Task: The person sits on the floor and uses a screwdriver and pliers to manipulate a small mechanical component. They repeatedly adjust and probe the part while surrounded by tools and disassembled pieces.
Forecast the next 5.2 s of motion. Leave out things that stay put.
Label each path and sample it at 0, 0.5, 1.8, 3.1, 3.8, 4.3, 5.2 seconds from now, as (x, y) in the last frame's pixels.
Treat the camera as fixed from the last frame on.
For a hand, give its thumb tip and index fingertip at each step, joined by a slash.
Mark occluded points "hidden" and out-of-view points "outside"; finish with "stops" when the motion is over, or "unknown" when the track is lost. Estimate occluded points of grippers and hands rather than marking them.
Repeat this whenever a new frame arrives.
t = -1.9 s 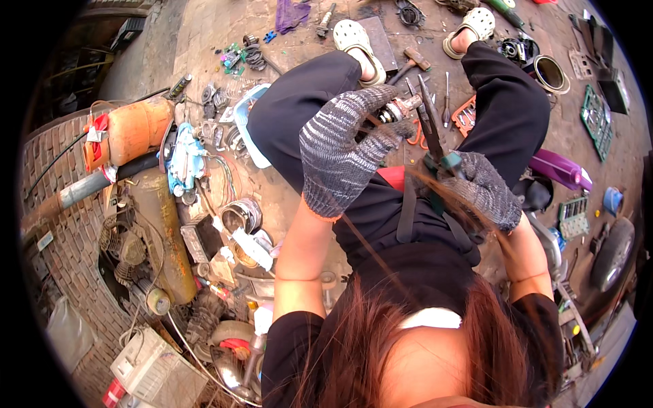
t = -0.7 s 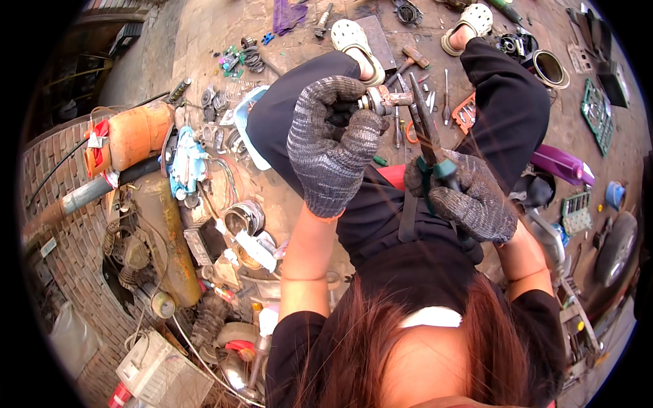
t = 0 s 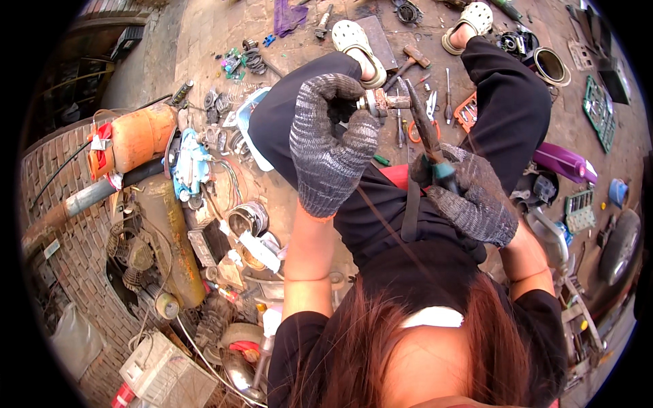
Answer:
green-handled needle-nose pliers: (435, 155) (437, 154) (411, 147) (410, 133) (407, 132) (407, 135) (407, 147)
small metal valve fitting: (381, 102) (381, 112) (365, 100) (379, 98) (368, 95) (358, 97) hidden
left hand: (372, 114)/(351, 82) (394, 124)/(380, 95) (366, 109)/(362, 84) (376, 109)/(385, 93) (363, 102)/(363, 83) (360, 103)/(357, 85) (366, 107)/(368, 85)
right hand: (430, 199)/(442, 185) (435, 192)/(431, 168) (411, 184)/(422, 169) (396, 146)/(415, 126) (406, 153)/(410, 125) (407, 152)/(412, 121) (398, 166)/(404, 137)

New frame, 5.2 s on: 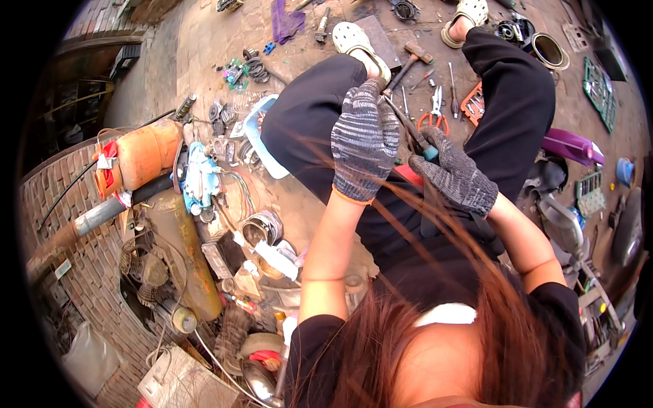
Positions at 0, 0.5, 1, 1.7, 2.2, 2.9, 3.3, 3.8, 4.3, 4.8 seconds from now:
green-handled needle-nose pliers: (421, 143) (419, 141) (433, 138) (427, 153) (435, 129) (432, 153) (430, 170) (433, 129) (420, 117) (424, 126)
small metal valve fitting: hidden hidden (380, 125) (389, 100) (392, 91) (393, 113) (394, 125) (395, 95) (385, 87) (386, 84)
left hand: (379, 105)/(379, 83) (383, 104)/(378, 83) (405, 131)/(396, 112) (405, 112)/(395, 106) (397, 116)/(386, 92) (392, 128)/(381, 99) (400, 141)/(395, 117) (412, 109)/(396, 88) (404, 94)/(387, 82) (409, 102)/(379, 66)
right hand: (415, 162)/(417, 133) (410, 157)/(414, 133) (439, 152)/(445, 120) (421, 180)/(422, 174) (435, 146)/(443, 122) (426, 182)/(428, 154) (432, 210)/(427, 197) (428, 154)/(438, 122) (417, 134)/(425, 110) (417, 159)/(417, 142)

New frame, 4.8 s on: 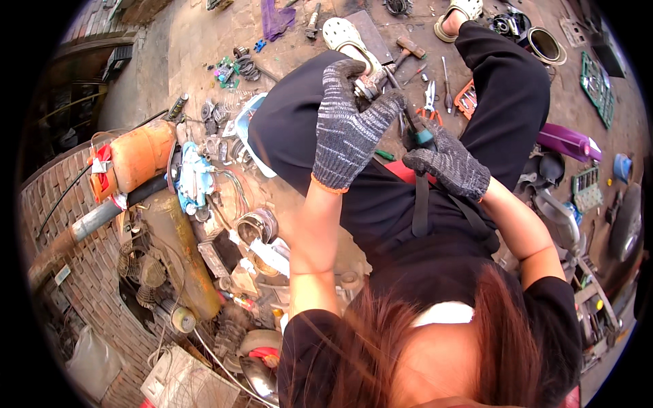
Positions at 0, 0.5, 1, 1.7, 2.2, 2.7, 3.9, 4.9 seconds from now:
green-handled needle-nose pliers: (413, 124) (409, 117) (400, 127) (417, 134) (416, 135) (419, 121) (307, 269) (398, 79)
small metal valve fitting: (371, 84) (383, 63) (365, 81) (369, 93) (362, 114) (319, 116) (322, 92) (314, 106)
left hand: (396, 101)/(365, 65) (411, 157)/(377, 120) (424, 174)/(421, 148) (389, 149)/(342, 98) (375, 130)/(347, 100) (321, 113)/(292, 109) (325, 95)/(313, 75) (331, 111)/(303, 90)
right hand: (406, 159)/(406, 141) (405, 144)/(395, 153) (389, 148)/(397, 128) (401, 154)/(420, 123) (406, 155)/(414, 121) (428, 142)/(433, 121) (358, 219)/(329, 189) (391, 124)/(383, 100)

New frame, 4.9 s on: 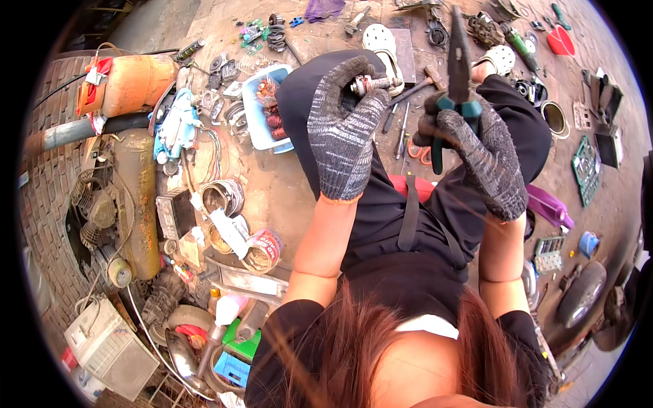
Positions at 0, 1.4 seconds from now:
green-handled needle-nose pliers: (459, 92) (494, 103)
small metal valve fitting: (368, 85) (415, 131)
left hand: (383, 95)/(365, 66) (420, 136)/(425, 111)
right hand: (442, 124)/(435, 105) (443, 134)/(448, 108)

